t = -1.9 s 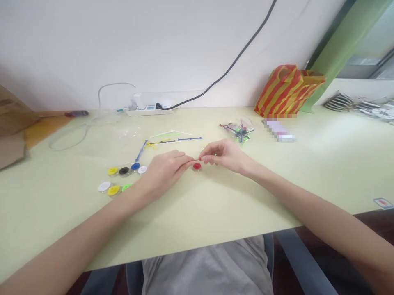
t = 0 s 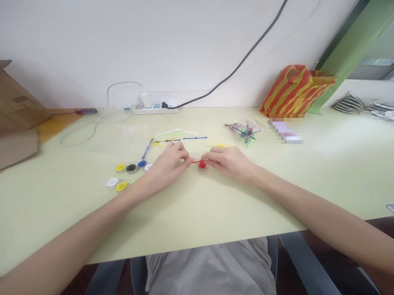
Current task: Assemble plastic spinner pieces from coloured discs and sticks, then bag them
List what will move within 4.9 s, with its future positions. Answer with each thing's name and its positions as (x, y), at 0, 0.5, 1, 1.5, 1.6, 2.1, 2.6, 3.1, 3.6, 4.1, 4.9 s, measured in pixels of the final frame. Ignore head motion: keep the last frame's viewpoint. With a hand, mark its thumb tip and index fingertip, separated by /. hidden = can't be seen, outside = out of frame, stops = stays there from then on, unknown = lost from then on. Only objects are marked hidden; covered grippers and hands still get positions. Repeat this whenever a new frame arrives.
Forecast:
red arrow stick: (201, 161) (201, 163) (200, 165) (200, 164) (200, 165) (201, 164) (211, 156) (216, 158) (221, 160) (214, 159) (217, 159)
red disc: (202, 166) (202, 166) (201, 167) (201, 166) (200, 167) (203, 166) (215, 160) (219, 161) stops
blue disc: (157, 171) (157, 171) (157, 171) (157, 171) (157, 171) (157, 171) (157, 171) (157, 171) (157, 171) (157, 171) (196, 171)
left hand: (193, 159)/(188, 168) (194, 160)/(188, 169) (195, 162)/(187, 170) (195, 162)/(187, 171) (195, 162)/(187, 171) (194, 161)/(187, 169) (194, 158)/(198, 156) (191, 157)/(197, 154) (175, 145)/(182, 142) (151, 129)/(161, 126) (162, 137)/(172, 133)
right hand: (208, 161)/(203, 164) (208, 164)/(205, 167) (204, 170)/(209, 171) (201, 169)/(207, 169) (200, 168)/(205, 168) (199, 165)/(206, 167) (213, 159)/(218, 160) (218, 160)/(224, 162) (217, 161)/(223, 161) (212, 159)/(218, 162) (194, 170)/(198, 170)

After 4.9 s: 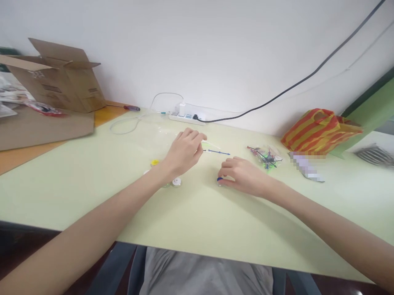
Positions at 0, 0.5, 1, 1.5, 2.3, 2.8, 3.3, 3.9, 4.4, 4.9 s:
blue arrow stick: (219, 152) (219, 152) (219, 152) (217, 150) (230, 169) (232, 171) (230, 174) stops
left hand: (200, 144)/(207, 142) (212, 158)/(221, 155) (213, 160)/(221, 159) (212, 162)/(221, 162) (217, 171)/(219, 177) (222, 167)/(224, 170) (223, 174)/(218, 179) (212, 169)/(210, 177) (212, 170)/(209, 176) (214, 172)/(209, 179)
right hand: (219, 179)/(222, 181) (221, 148)/(219, 150) (221, 151)/(218, 152) (220, 151)/(218, 152) (231, 173)/(233, 176) (231, 172)/(228, 176) (230, 173)/(229, 180) (227, 176)/(223, 180) stops

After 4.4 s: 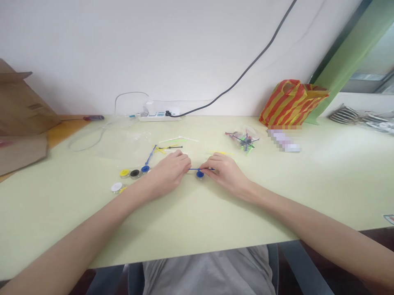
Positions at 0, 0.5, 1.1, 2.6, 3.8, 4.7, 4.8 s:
blue disc: (200, 175) (200, 175) (200, 175) (198, 175) (200, 176) (228, 141) (226, 142)
blue arrow stick: (201, 169) (201, 171) (201, 172) (199, 173) (198, 174) (227, 139) (225, 140)
left hand: (186, 168)/(184, 176) (190, 170)/(186, 178) (191, 171)/(186, 179) (194, 172)/(189, 180) (193, 173)/(189, 182) (195, 172)/(201, 166) (194, 172)/(200, 166)
right hand: (202, 170)/(201, 173) (204, 172)/(202, 175) (203, 173)/(201, 175) (198, 174)/(200, 176) (200, 180)/(199, 179) (227, 144)/(226, 143) (225, 145)/(223, 145)

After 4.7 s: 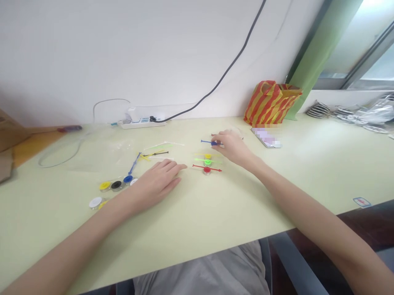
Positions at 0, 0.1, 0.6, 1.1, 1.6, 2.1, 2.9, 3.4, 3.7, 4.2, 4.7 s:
blue disc: (214, 143) (212, 145) (208, 151) stops
blue arrow stick: (212, 142) (211, 143) (207, 150) stops
white disc: hidden hidden hidden (134, 185) (167, 188) (177, 180) stops
white arrow stick: (163, 159) (163, 159) (163, 159) (163, 159) (163, 159) (168, 162) (178, 167) (181, 169) (178, 174) (180, 172) (182, 172)
left hand: (181, 178)/(188, 171) (180, 179)/(187, 172) (179, 179)/(187, 177) (120, 148)/(140, 133) (134, 154)/(153, 139) (135, 154)/(152, 140) (172, 167)/(175, 169) (174, 171)/(176, 173) (174, 173)/(169, 180) (177, 178)/(175, 185) (177, 176)/(164, 185)
right hand: (213, 146)/(213, 146) (212, 147)/(210, 148) (210, 151)/(207, 153) (163, 180)/(153, 178) (172, 185)/(176, 190) (163, 157)/(163, 159) (185, 168)/(182, 173) (189, 168)/(186, 174) (183, 173)/(181, 178) (184, 174)/(179, 177) (187, 169)/(186, 174)

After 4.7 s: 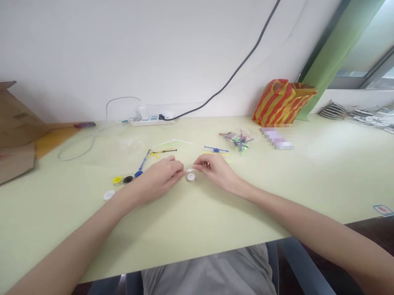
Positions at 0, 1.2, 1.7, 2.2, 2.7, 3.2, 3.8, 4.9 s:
red arrow stick: (225, 167) (225, 167) (225, 167) (225, 167) (225, 167) (225, 167) (225, 167) (217, 167)
white disc: (191, 177) (191, 177) (191, 177) (190, 178) (190, 179) hidden hidden (211, 185)
white arrow stick: (190, 170) (192, 174) (190, 174) (190, 175) (190, 175) hidden hidden (211, 183)
left hand: (185, 173)/(173, 181) (187, 177)/(179, 187) (188, 177)/(184, 187) (188, 178)/(184, 187) (188, 178)/(182, 188) (189, 179)/(184, 186) (181, 185)/(179, 195) (194, 182)/(186, 189)
right hand: (196, 166)/(195, 172) (197, 169)/(199, 176) (196, 171)/(193, 177) (195, 173)/(192, 179) (198, 180)/(198, 184) (191, 177)/(192, 177) (191, 186)/(189, 189) (218, 166)/(226, 170)

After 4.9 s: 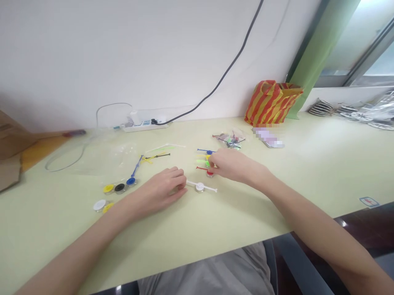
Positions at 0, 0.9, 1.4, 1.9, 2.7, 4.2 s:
red arrow stick: (209, 170) (198, 176) (198, 176) (198, 176) (198, 176) hidden
white disc: hidden (134, 205) (132, 207) (185, 188) (189, 183) (191, 188)
white arrow stick: (177, 145) (177, 145) (177, 145) (177, 145) (178, 148) (192, 169)
left hand: (187, 187)/(180, 194) (164, 168)/(159, 176) (144, 153)/(150, 152) (145, 156)/(154, 151) (151, 161)/(160, 155) (195, 195)/(192, 188)
right hand: (211, 169)/(219, 173) (206, 174)/(215, 180) (152, 206)/(142, 205) (187, 184)/(194, 190) (184, 146)/(183, 146) (196, 171)/(196, 172)

